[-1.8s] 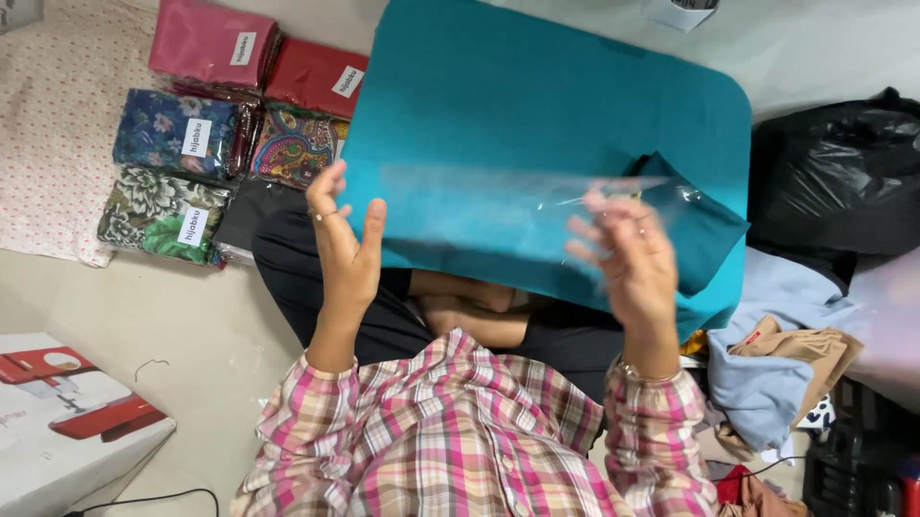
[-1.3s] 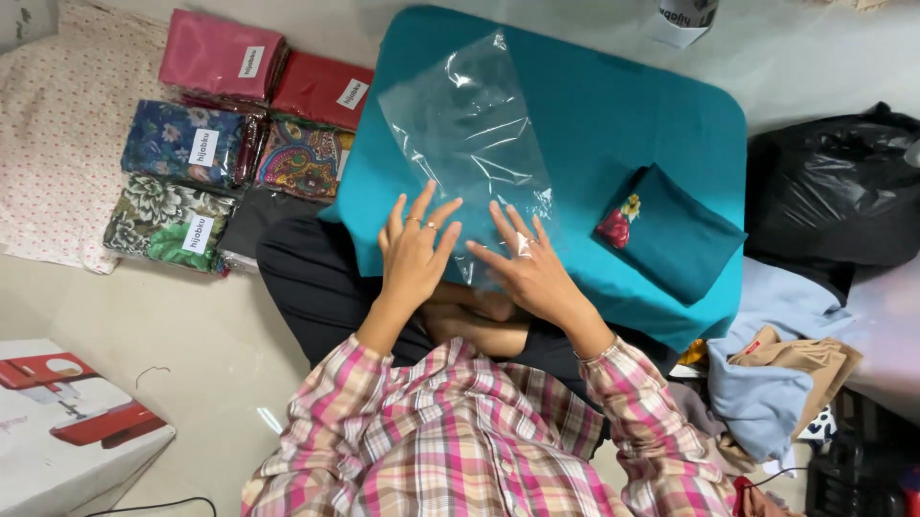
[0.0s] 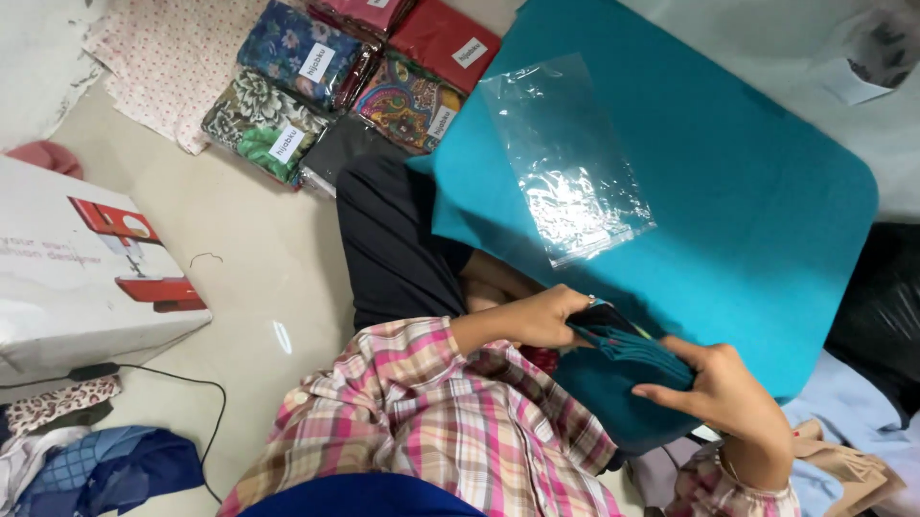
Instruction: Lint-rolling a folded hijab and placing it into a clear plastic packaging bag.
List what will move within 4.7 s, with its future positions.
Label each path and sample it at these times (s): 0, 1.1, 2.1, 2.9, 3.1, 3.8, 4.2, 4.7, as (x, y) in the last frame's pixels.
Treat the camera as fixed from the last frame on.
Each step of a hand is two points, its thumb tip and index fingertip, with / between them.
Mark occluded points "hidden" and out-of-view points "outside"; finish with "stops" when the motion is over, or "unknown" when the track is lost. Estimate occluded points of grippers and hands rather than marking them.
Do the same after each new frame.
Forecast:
folded teal floral hijab: (615, 376) (544, 380) (538, 373) (556, 355) (600, 354) (658, 333) (665, 324) (628, 293)
left hand: (600, 345)/(608, 335) (522, 364)/(549, 336) (513, 336)/(548, 335) (564, 292)/(563, 293) (583, 246)/(584, 229) (574, 244)/(569, 242) (568, 245)/(571, 242) (572, 246)/(598, 233)
right hand: (640, 389)/(646, 360) (577, 377)/(575, 342) (571, 383)/(556, 388) (551, 392)/(557, 380) (591, 378)/(609, 364) (645, 355)/(659, 345) (649, 342)/(663, 333) (621, 309)/(620, 299)

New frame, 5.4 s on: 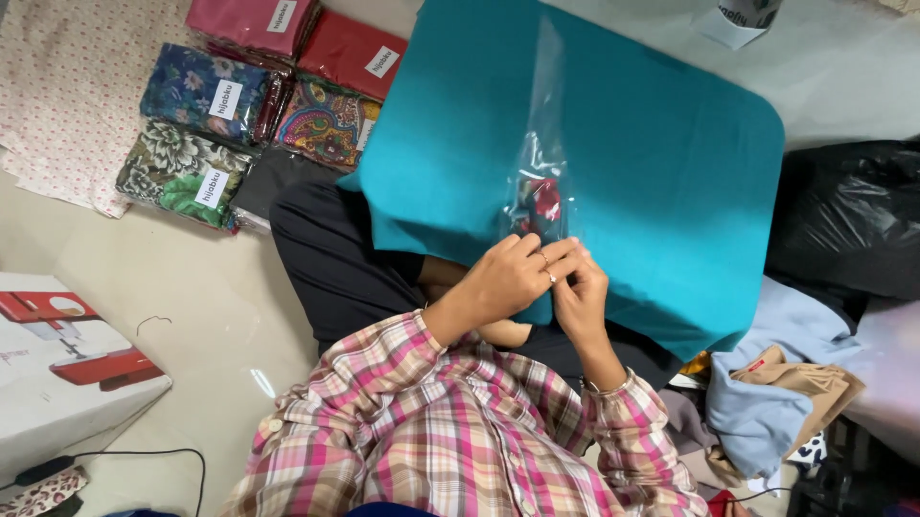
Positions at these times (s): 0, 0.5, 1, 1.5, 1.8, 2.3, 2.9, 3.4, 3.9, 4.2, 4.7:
clear plastic packaging bag: (542, 158) (538, 99) (536, 127) (546, 162) (555, 190) (567, 200) (549, 196) (569, 212) (570, 214) (568, 209) (573, 229)
folded teal floral hijab: (538, 241) (556, 201) (555, 213) (572, 233) (572, 233) (565, 197) (546, 182) (568, 196) (568, 200) (566, 197) (568, 210)
left hand: (552, 257)/(572, 260) (564, 200)/(546, 174) (558, 194)/(547, 194) (576, 215)/(563, 216) (583, 233)/(566, 224) (595, 300)/(581, 268) (553, 294)/(543, 265) (559, 291)/(567, 261) (572, 291)/(585, 276) (566, 276)/(585, 259) (580, 311)/(603, 309)
right hand: (551, 264)/(548, 260) (563, 226)/(567, 204) (595, 227)/(608, 204) (607, 258)/(609, 248) (609, 256)/(614, 243) (620, 216)/(608, 216) (603, 205)/(587, 204) (620, 247)/(607, 252) (584, 293)/(586, 268) (585, 275)/(578, 262) (569, 256)/(571, 216)

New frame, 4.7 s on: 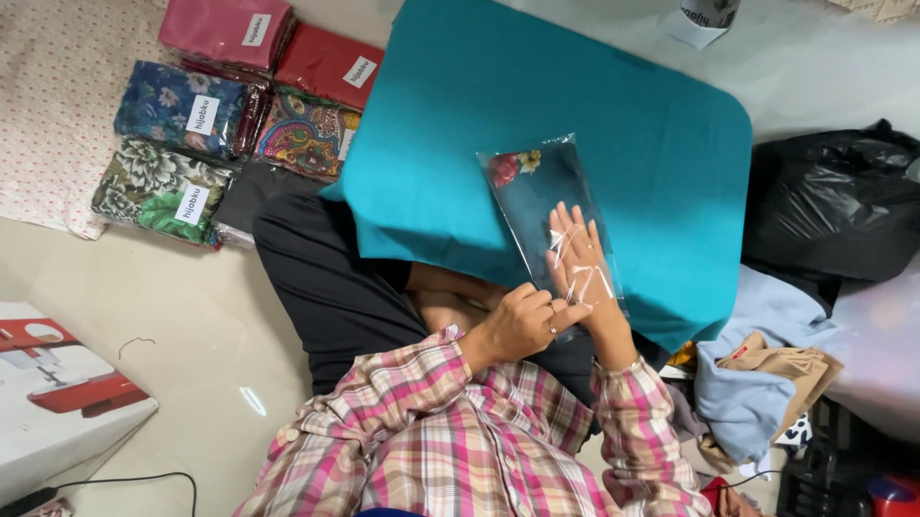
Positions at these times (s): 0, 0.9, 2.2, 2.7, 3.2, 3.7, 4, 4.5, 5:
clear plastic packaging bag: (552, 227) (546, 224) (504, 182) (501, 196) stops
folded teal floral hijab: (546, 208) (543, 210) (481, 170) (477, 179) (482, 179) stops
left hand: (563, 307)/(586, 304) (541, 261)/(539, 214) (567, 164)/(565, 126) (506, 198)/(505, 152) (528, 220)/(527, 168) (524, 216)/(518, 173) stops
right hand: (550, 253)/(550, 214) (535, 224)/(546, 186) (588, 241)/(577, 233) (588, 257)/(585, 249) (724, 45)/(717, 33) (689, 27)/(696, 9) (688, 26)/(695, 5) (725, 1)/(722, 4) outside

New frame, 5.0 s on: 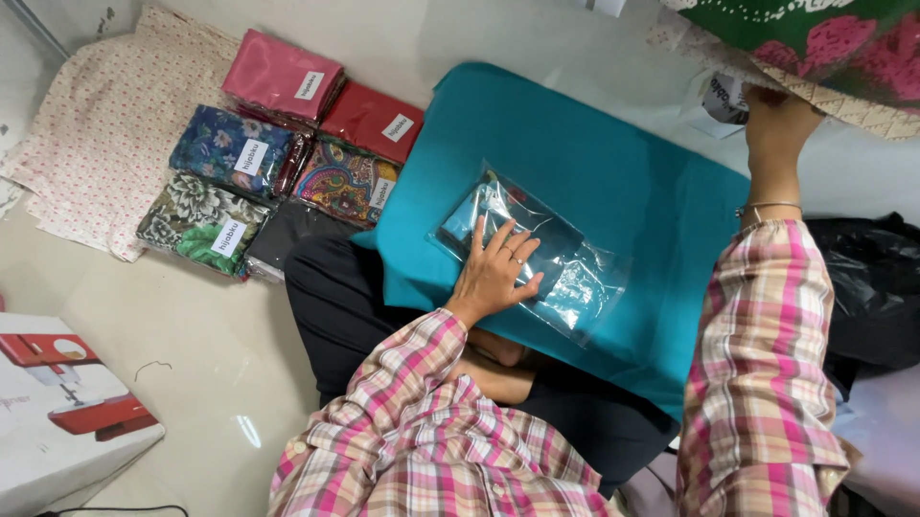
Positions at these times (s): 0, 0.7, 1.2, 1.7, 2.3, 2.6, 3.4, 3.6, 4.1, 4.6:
clear plastic packaging bag: (529, 256) (529, 243) (528, 249) (540, 277) (541, 281) (539, 277) (537, 274) (536, 275) stops
folded teal floral hijab: (510, 240) (509, 234) (513, 238) (525, 261) (524, 264) (523, 261) (522, 257) (520, 258) (513, 257) (510, 252)
white hijabku label card: hidden (665, 319) (608, 295) (556, 273) (549, 273) (536, 264) (521, 235) (517, 229) stops
left hand: (543, 275)/(537, 241) (604, 316)/(618, 304) (610, 307)/(606, 309) (626, 360)/(626, 363) (622, 364)/(623, 362) (618, 366)/(633, 341) (613, 366)/(631, 341) (627, 366)/(649, 341) (530, 262)/(530, 224) (569, 302)/(597, 266)
right hand: (749, 84)/(767, 97) (666, 311)/(682, 300) (598, 305)/(601, 295) (563, 302)/(568, 287) (530, 287)/(549, 293) (530, 287)/(525, 267) (523, 268)/(517, 252) (519, 267)/(514, 243) (514, 291)/(512, 257) (626, 356)/(621, 340)

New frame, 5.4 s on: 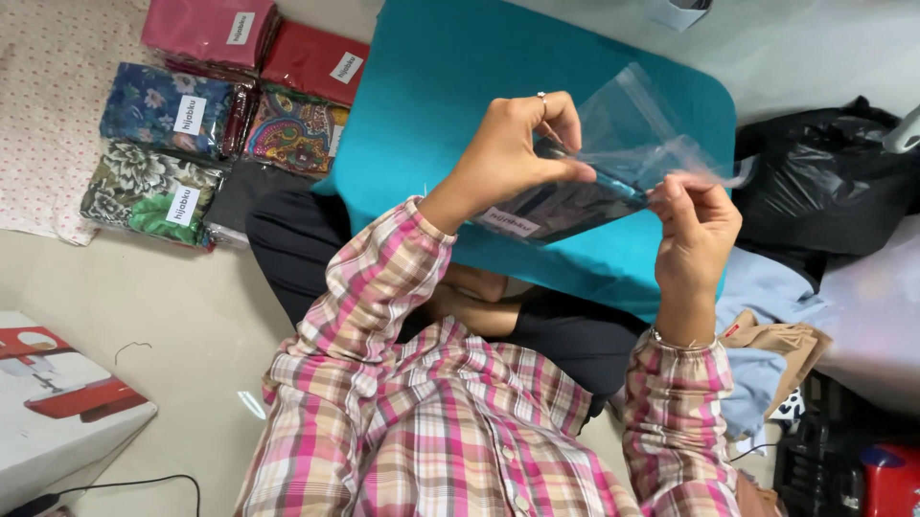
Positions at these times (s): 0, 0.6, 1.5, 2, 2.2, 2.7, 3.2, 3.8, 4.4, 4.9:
clear plastic packaging bag: (597, 172) (654, 63) (525, 152) (524, 155) (525, 150) (526, 147) (526, 146) (527, 149) (526, 154) (523, 156)
folded teal floral hijab: (568, 194) (639, 75) (525, 152) (524, 155) (525, 150) (526, 147) (526, 146) (527, 149) (526, 154) (523, 156)
left hand: (601, 171)/(576, 150) (602, 45)/(601, 45) (482, 188)/(482, 198) (488, 171)/(479, 178) (490, 173)/(480, 175) (487, 169)/(475, 151) (489, 168)/(479, 146) (490, 173)/(492, 162) (486, 165)/(488, 154) (478, 163)/(486, 152)
right hand: (671, 181)/(674, 183) (711, 97)/(714, 101) (573, 208)/(561, 216) (564, 194)/(588, 158) (534, 161)/(544, 123) (494, 136)/(505, 100) (492, 136)/(504, 103) (493, 137)/(503, 105) (506, 123)/(519, 95) (510, 138)/(528, 102)

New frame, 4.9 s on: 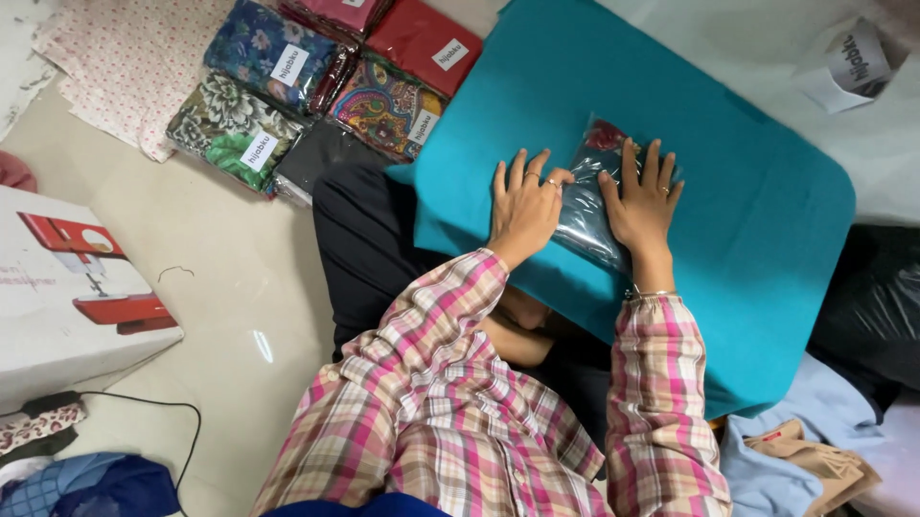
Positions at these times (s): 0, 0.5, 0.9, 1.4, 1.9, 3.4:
clear plastic packaging bag: (607, 197) (612, 198) (614, 195) (613, 202) (544, 221) (320, 160)
folded teal floral hijab: (607, 197) (612, 198) (614, 195) (613, 202) (544, 224) (320, 160)
left hand: (558, 192)/(569, 182) (575, 210)/(581, 191) (578, 233)/(584, 210) (579, 221)/(580, 185) (512, 190)/(513, 190) (316, 166)/(305, 177)
right hand: (600, 175)/(629, 142) (601, 175)/(629, 143) (640, 221)/(681, 164) (659, 223)/(665, 218) (623, 197)/(614, 192) (585, 235)/(578, 232)

